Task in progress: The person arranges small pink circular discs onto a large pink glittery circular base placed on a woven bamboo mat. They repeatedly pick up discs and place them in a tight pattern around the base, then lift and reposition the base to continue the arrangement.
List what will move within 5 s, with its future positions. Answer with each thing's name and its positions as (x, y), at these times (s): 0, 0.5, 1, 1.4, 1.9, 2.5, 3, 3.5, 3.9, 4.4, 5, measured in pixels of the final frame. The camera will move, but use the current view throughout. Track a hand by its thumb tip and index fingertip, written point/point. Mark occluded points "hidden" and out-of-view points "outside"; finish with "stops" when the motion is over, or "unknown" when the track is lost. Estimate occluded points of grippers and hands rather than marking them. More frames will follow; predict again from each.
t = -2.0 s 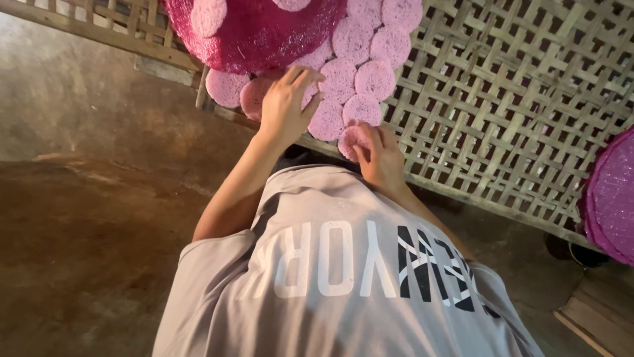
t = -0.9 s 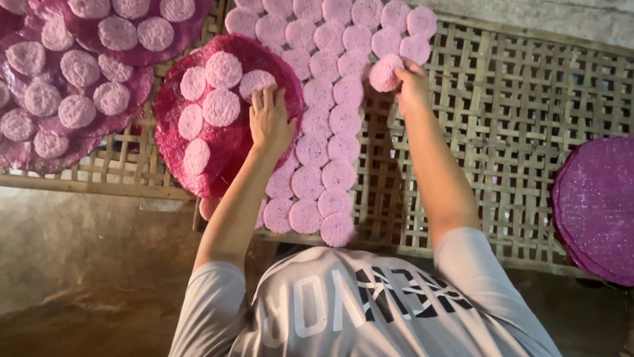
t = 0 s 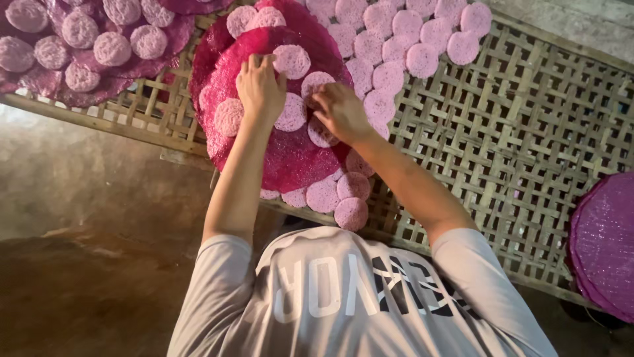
pink disc: (318, 87) (347, 88) (453, 79) (467, 58) (467, 58) (467, 58) (467, 58) (467, 58) (467, 58) (467, 58) hidden
pink disc: (291, 61) (296, 74) (319, 69) (378, 87) (412, 89) (419, 68) stops
pink disc: (289, 112) (289, 112) (289, 112) (289, 112) (318, 112) (353, 111) (408, 103) (405, 94) stops
pink disc: (323, 130) (323, 130) (323, 130) (323, 130) (323, 130) (327, 121) (330, 116) (368, 136) (385, 129) (376, 90) (376, 90)
pink disc: (289, 83) (289, 83) (289, 83) (289, 83) (289, 83) (289, 83) (289, 83) (289, 83) (255, 69) (372, 107) (380, 142)
pink disc: (230, 117) (230, 117) (230, 117) (230, 117) (230, 117) (230, 117) (230, 117) (230, 117) (230, 117) (230, 117) (230, 99)
crimson glittery round mesh sheet: (279, 109) (283, 92) stops
left hand: (286, 73)/(273, 60) (286, 70)/(278, 59) (307, 68)/(303, 56) (363, 88)/(363, 70) (299, 112)/(303, 91) (346, 125)/(345, 102) (320, 115)/(314, 99) (363, 141)/(362, 127) (252, 80)/(219, 53) (353, 120)/(352, 112) (221, 92)/(212, 77)
right hand: (311, 109)/(313, 95) (343, 86)/(347, 81) (444, 80)/(452, 69) (422, 78)/(417, 82) (414, 90)/(418, 80) (367, 112)/(350, 114) (404, 104)/(412, 91) (386, 124)/(372, 120) (384, 132)/(391, 112) (374, 116)/(360, 109) (380, 149)/(387, 133)

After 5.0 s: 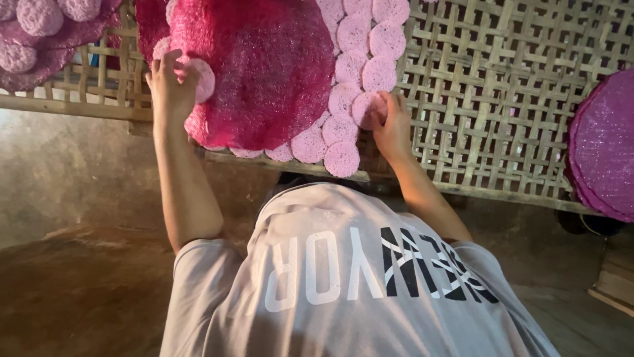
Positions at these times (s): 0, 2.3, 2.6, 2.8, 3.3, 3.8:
pink disc: (369, 109) (362, 86) stops
pink disc: (198, 79) (360, 122) stops
pink disc: hidden (229, 3) (291, 53) (344, 96) (376, 156) (351, 155)
crimson glittery round mesh sheet: (253, 67) (585, 152) (591, 144) stops
left hand: (194, 70)/(181, 55) (227, 9)/outside (266, 32)/outside (347, 118)/(346, 71) (357, 109)/(363, 104) (340, 88)/(343, 71)
right hand: (375, 114)/(381, 94) (604, 147)/(630, 146) (382, 87)/(381, 70) (363, 96)/(352, 86) (384, 159)/(383, 147) (353, 157)/(365, 140)

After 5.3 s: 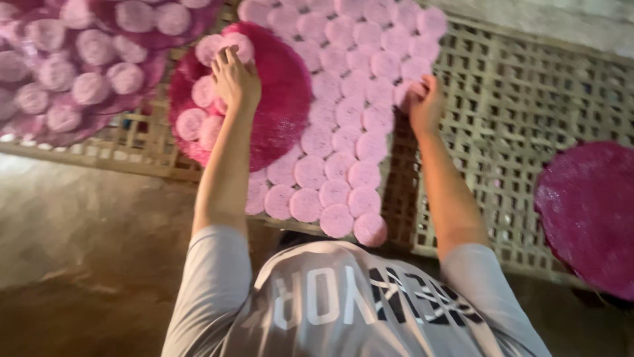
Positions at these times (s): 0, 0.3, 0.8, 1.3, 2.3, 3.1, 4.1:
pink disc: (236, 48) (247, 58) (391, 127) (411, 126) stops
pink disc: hidden hidden hidden hidden (382, 150) (405, 137) (405, 137)
pink disc: hidden hidden hidden hidden (269, 78) (372, 144) (400, 157)
pink disc: (205, 91) (205, 91) (205, 91) (205, 91) (205, 91) (205, 91) (384, 174)
crimson glittery round mesh sheet: (248, 97) (248, 97) (248, 97) (243, 105) (281, 160) stops
left hand: (249, 63)/(236, 49) (244, 58)/(231, 50) (332, 134)/(322, 102) (290, 120)/(290, 113) (301, 108)/(285, 94) (358, 155)/(357, 125) (372, 198)/(371, 165)
right hand: (413, 89)/(424, 77) (406, 101)/(418, 89) (400, 121)/(398, 109) (416, 112)/(432, 103) (389, 146)/(390, 135) (391, 145)/(381, 137) (399, 170)/(389, 162)

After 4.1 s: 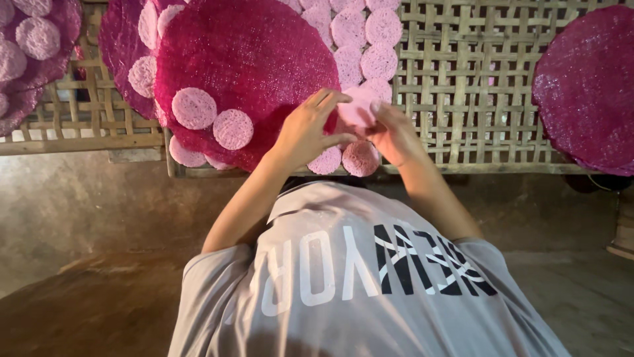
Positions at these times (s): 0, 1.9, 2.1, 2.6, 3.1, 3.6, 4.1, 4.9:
pink disc: (359, 106) (367, 95) hidden hidden hidden hidden hidden hidden
pink disc: (233, 129) (245, 104) (325, 58) outside outside stops
crimson glittery round mesh sheet: (248, 81) (248, 81) (248, 81) (204, 31) (210, 8) (567, 25) (593, 67) (552, 71)
magenta glittery round mesh sheet: outside outside outside outside outside outside (175, 11) (238, 63)
left hand: (353, 139)/(345, 103) (262, 94)/(266, 93) (322, 129)/(305, 100) (303, 128)/(285, 97) (281, 91)/(281, 72) (263, 34)/(250, 10) (236, 5)/outside (300, 90)/(290, 65)
right hand: (377, 106)/(366, 101) (344, 108)/(332, 101) (353, 55)/(345, 51) outside outside (617, 58)/outside (621, 116)/outside (317, 44)/(316, 34)

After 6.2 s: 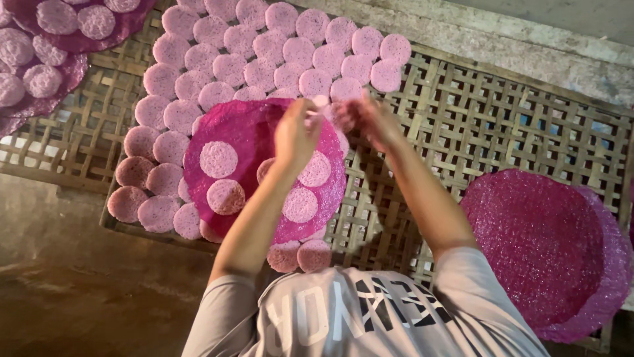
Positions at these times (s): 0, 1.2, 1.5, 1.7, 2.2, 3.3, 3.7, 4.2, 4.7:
pink disc: (317, 107) (373, 88) (373, 88) (373, 88) (373, 88) (373, 88) (373, 88) hidden hidden
pink disc: (313, 169) (362, 124) (358, 110) (357, 110) (373, 99) stops
pink disc: (267, 172) (267, 172) (279, 158) (280, 160) (373, 163) (371, 127) (371, 116) (371, 116) (364, 118)
pink disc: (260, 197) (260, 197) (260, 197) (260, 197) (260, 197) (266, 175) (268, 168) (361, 147) (357, 146)
pink disc: (299, 204) (299, 204) (299, 204) (299, 204) (299, 204) (299, 204) (299, 204) (287, 164) (275, 170)
left hand: (321, 121)/(317, 112) (307, 146)/(301, 131) (277, 155)/(267, 138) (277, 154)/(271, 142) (268, 96)/(259, 79) (300, 158)/(294, 144) (305, 154)/(297, 142) (290, 160)/(284, 139) (274, 166)/(267, 147)
right hand: (368, 98)/(374, 101) (368, 118)/(365, 109) (361, 106)/(367, 92) (365, 103)/(372, 85) (381, 157)/(384, 142) (367, 129)/(379, 111) (336, 167)/(325, 165) (362, 147)/(365, 131) (368, 115)/(369, 107)

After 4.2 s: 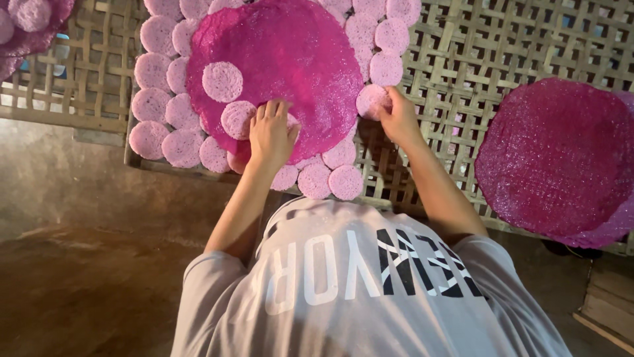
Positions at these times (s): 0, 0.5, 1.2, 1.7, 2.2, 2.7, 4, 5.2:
magenta glittery round mesh sheet: (275, 81) (275, 81) (275, 81) (275, 81) (275, 81) (275, 81) (275, 81) (535, 90)
pink disc: (385, 68) (377, 74) (376, 77) (385, 64) (385, 64) (385, 64) hidden hidden
pink disc: (289, 127) (280, 136) (281, 137) (328, 154) (365, 129) (383, 115) (383, 115) hidden
pink disc: (239, 119) (239, 119) (239, 119) (239, 119) (240, 122) (355, 138) (391, 147) hidden
pink disc: (222, 81) (222, 81) (222, 81) (222, 81) (222, 81) (222, 81) (354, 139) hidden
left hand: (299, 127)/(291, 104) (283, 134)/(273, 114) (277, 135)/(274, 121) (332, 162)/(326, 140) (225, 126)/(211, 112) (333, 152)/(327, 129) (326, 153)/(329, 126) (514, 166)/(534, 143)
right hand: (376, 108)/(379, 90) (382, 71)/(382, 62) (382, 77)/(377, 66) (356, 136)/(342, 142) (371, 128)/(378, 112) (374, 140)/(362, 134) (362, 144)/(349, 138) (571, 133)/(582, 122)

